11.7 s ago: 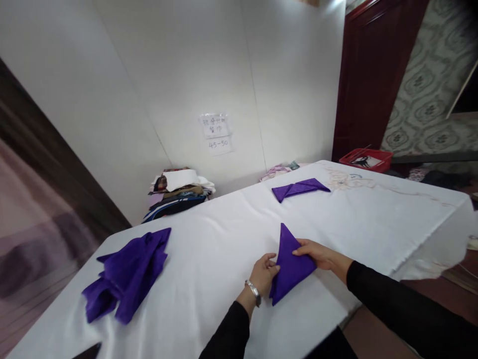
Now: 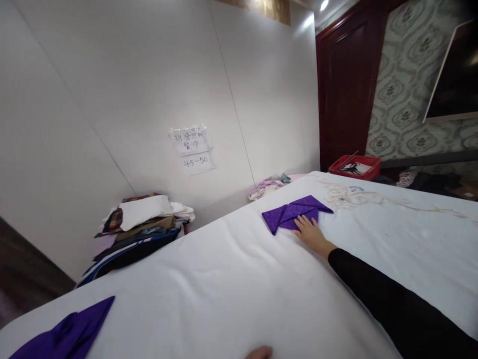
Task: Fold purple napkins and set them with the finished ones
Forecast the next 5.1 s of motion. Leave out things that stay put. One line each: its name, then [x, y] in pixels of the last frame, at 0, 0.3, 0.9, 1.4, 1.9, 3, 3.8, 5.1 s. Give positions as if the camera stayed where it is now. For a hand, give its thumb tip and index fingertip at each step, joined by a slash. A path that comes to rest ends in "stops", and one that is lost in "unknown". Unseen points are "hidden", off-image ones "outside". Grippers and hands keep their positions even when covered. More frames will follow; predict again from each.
purple napkin folded into a triangle: [301, 215] [305, 226] stops
purple patterned napkin: [71, 337] [71, 337] [71, 337] outside outside outside outside outside
right hand: [294, 231]/[293, 221] [284, 275]/[278, 256] outside outside outside outside outside outside

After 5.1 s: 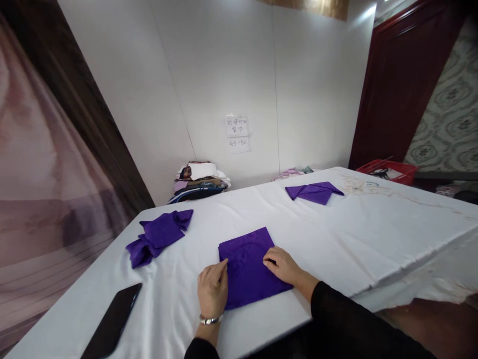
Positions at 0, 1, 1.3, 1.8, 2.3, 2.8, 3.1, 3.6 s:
purple patterned napkin: [250, 267] [245, 267] [248, 268] [253, 266] [254, 265] [251, 259] [260, 249] [267, 254]
left hand: [224, 267]/[227, 261] [249, 259]/[245, 246] [235, 271]/[231, 256] [217, 272]/[215, 260] [216, 265]/[217, 262] [208, 231]/[207, 232] [231, 189]/[225, 182] [265, 285]/[256, 257]
right hand: [265, 262]/[263, 265] [250, 275]/[253, 244] [259, 262]/[255, 251] [277, 226]/[272, 218] [292, 233]/[286, 228] [291, 228]/[285, 223] [296, 220]/[294, 221] [302, 231]/[300, 230]

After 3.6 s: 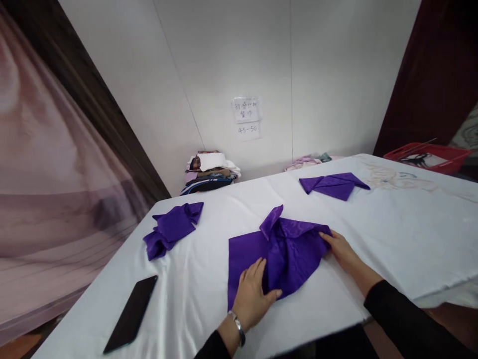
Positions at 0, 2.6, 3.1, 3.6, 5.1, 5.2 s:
purple patterned napkin: [278, 256] [238, 258] [228, 258] [244, 180] [268, 242] [267, 238]
right hand: [318, 234]/[317, 231] [283, 257]/[277, 241] [285, 231]/[283, 225] [316, 152]/[313, 139] [323, 220]/[319, 216] [310, 208]/[307, 207]

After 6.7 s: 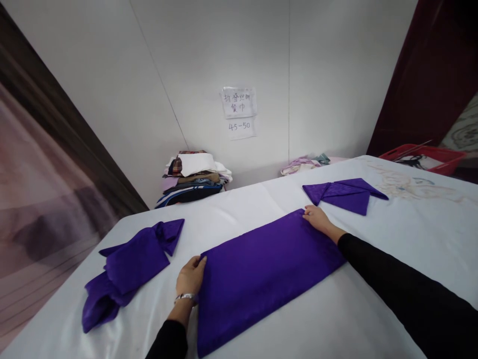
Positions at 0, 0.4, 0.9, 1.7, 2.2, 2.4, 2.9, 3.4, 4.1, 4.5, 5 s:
purple patterned napkin: [263, 272] [260, 270] [260, 259] [271, 279] [276, 277] [283, 308] outside [296, 326] [289, 333] [287, 345] [287, 345]
left hand: [205, 256]/[205, 260] [209, 252]/[207, 257] [214, 254]/[202, 244] [246, 315]/[240, 286] [221, 314]/[234, 287] [215, 355]/[231, 318] [205, 356]/[204, 331] [203, 290]/[199, 292] [189, 298]/[186, 296] [206, 311]/[194, 295] [214, 304]/[198, 289]
right hand: [304, 215]/[304, 216] [305, 213]/[305, 216] [287, 230]/[285, 217] [326, 259]/[319, 236] [333, 267]/[311, 254] [347, 295]/[324, 283] [336, 356]/[313, 330] [332, 305]/[320, 282] [326, 307]/[316, 285] [279, 336]/[267, 302] [247, 339]/[240, 297]

